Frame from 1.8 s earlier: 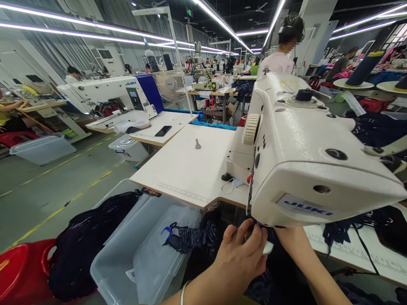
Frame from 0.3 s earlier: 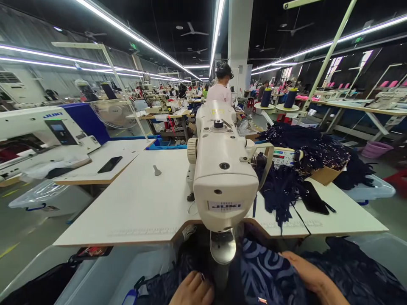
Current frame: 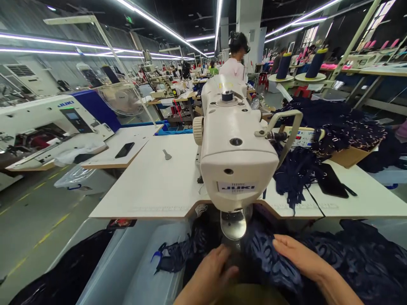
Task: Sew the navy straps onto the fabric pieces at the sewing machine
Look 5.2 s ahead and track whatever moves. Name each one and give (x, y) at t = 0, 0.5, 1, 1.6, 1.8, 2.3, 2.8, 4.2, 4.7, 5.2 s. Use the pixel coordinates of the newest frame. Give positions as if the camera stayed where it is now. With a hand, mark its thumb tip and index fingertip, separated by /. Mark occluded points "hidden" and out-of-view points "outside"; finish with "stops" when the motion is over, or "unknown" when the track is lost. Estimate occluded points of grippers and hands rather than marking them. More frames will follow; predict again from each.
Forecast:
navy lace garment piece: (267, 258) (257, 269) (251, 261) (235, 261) (242, 260) (248, 251) (250, 249) (246, 244) (224, 232) (234, 238)
small red patterned tray: (122, 224) (122, 224) (122, 224) (122, 224) (122, 224) (122, 224) (122, 224) (122, 224) (122, 224) (117, 231)
left hand: (230, 267)/(233, 255) (240, 261)/(240, 262) (246, 265)/(247, 255) (224, 232)/(224, 235) (229, 239)/(237, 227) (235, 236)/(240, 224) (233, 232)/(236, 218) (231, 232)/(236, 217) (213, 233)/(215, 224) (114, 222)/(116, 223)
right hand: (272, 238)/(277, 254) (249, 234)/(254, 246) (248, 236)/(247, 242) (237, 237)/(233, 233) (237, 224)/(238, 222) (242, 207)/(245, 212) (242, 205)/(239, 210) (242, 207)/(239, 208) unknown

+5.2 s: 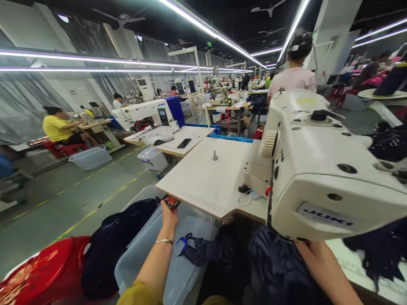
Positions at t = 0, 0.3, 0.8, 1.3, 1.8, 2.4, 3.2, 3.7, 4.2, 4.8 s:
navy lace garment piece: (277, 264) (278, 267) (278, 268) (299, 282) (299, 283) (299, 283) (286, 248) (301, 265) outside (295, 286)
left hand: (172, 195)/(172, 196) (176, 192)/(178, 193) (222, 216)/(218, 210) (290, 281)/(294, 254) (286, 277)/(292, 251) (277, 273)/(290, 251) unknown
right hand: (294, 234)/(290, 233) (295, 232)/(296, 242) (297, 233)/(295, 240) (299, 234)/(298, 239) (297, 234)/(299, 247) (297, 235)/(299, 246) (298, 242)/(291, 232) (322, 251)/(310, 251) (358, 294)/(342, 288) (381, 245)/(386, 250)

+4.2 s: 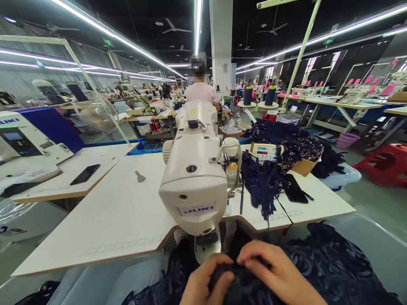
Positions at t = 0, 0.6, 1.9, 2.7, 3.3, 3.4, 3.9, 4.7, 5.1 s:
navy lace garment piece: (240, 284) (219, 279) (224, 289) (213, 291) (218, 287) (218, 288) (219, 284) (228, 281) (229, 278)
navy strap: hidden (268, 214) (281, 213) (216, 239) (215, 240) (215, 240) (216, 240) hidden hidden
left hand: (226, 268)/(228, 261) (206, 256)/(213, 245) (215, 263)/(216, 249) (211, 272)/(215, 256) (213, 271)/(217, 255) (214, 272)/(218, 255) (215, 270)/(218, 254) (223, 257)/(215, 240) (224, 256)/(215, 239)
right hand: (249, 249)/(244, 252) (266, 198)/(269, 199) (285, 216)/(293, 221) (217, 234)/(224, 239) (217, 232)/(222, 238) (218, 232)/(222, 238) (219, 232)/(221, 233) (215, 221)/(214, 221) (214, 221)/(214, 223)

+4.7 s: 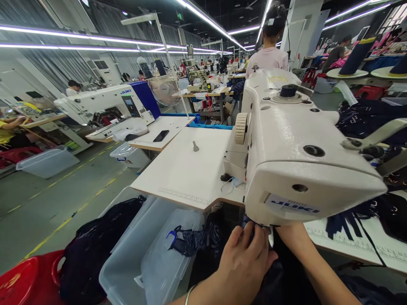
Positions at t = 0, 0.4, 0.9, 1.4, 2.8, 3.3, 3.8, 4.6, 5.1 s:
navy lace garment piece: (277, 275) (278, 273) (276, 269) (277, 269) (253, 235) (265, 248) (279, 287) (274, 270) (276, 269)
left hand: (276, 252)/(268, 230) (276, 250)/(268, 229) (272, 248)/(265, 228) (276, 260)/(266, 231) (276, 253)/(263, 231) (270, 251)/(270, 234) (272, 288)/(258, 300) (264, 250)/(267, 232) (267, 248)/(269, 230)

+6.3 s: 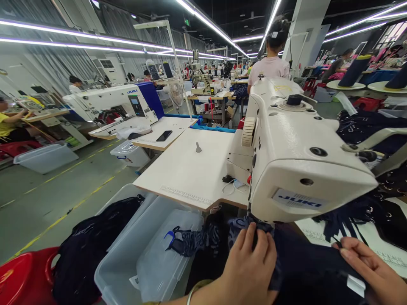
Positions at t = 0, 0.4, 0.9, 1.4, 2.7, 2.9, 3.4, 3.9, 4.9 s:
navy lace garment piece: (296, 267) (266, 264) (269, 265) (270, 266) (271, 265) (271, 266) (267, 265) (269, 265) (319, 287)
navy strap: (336, 242) (271, 227) (272, 227) (268, 228) (266, 229) (266, 230) (263, 227) (266, 228) outside
left hand: (279, 275)/(267, 234) (251, 248)/(265, 237) (256, 249)/(264, 241) (251, 244)/(263, 236) (251, 242)/(262, 236) (252, 242)/(262, 236) (249, 241)/(259, 233) (256, 244)/(263, 235) (236, 249)/(223, 262)
right hand: (336, 245)/(337, 248) (273, 228)/(276, 226) (276, 228)/(273, 228) (273, 225)/(264, 227) (272, 226)/(266, 230) (272, 226)/(267, 231) (272, 225)/(272, 239) (274, 223)/(272, 218) outside

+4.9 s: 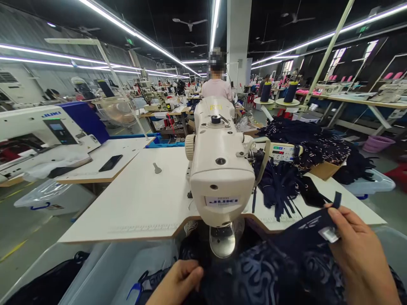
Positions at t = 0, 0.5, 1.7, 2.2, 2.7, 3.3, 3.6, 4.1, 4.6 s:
navy lace garment piece: (270, 269) (280, 263) (234, 296) (237, 299) (240, 286) (230, 289) (232, 295) (240, 289) (243, 295)
navy strap: (336, 201) (359, 203) hidden hidden hidden hidden hidden (241, 266) (259, 266)
right hand: (330, 210)/(330, 212) (353, 207)/(352, 214) (239, 263)/(231, 255) (239, 261)/(228, 246) (245, 255)/(238, 245) (236, 273)/(235, 280) (235, 272)/(231, 275) (243, 267)/(238, 272) (245, 282)/(251, 287)

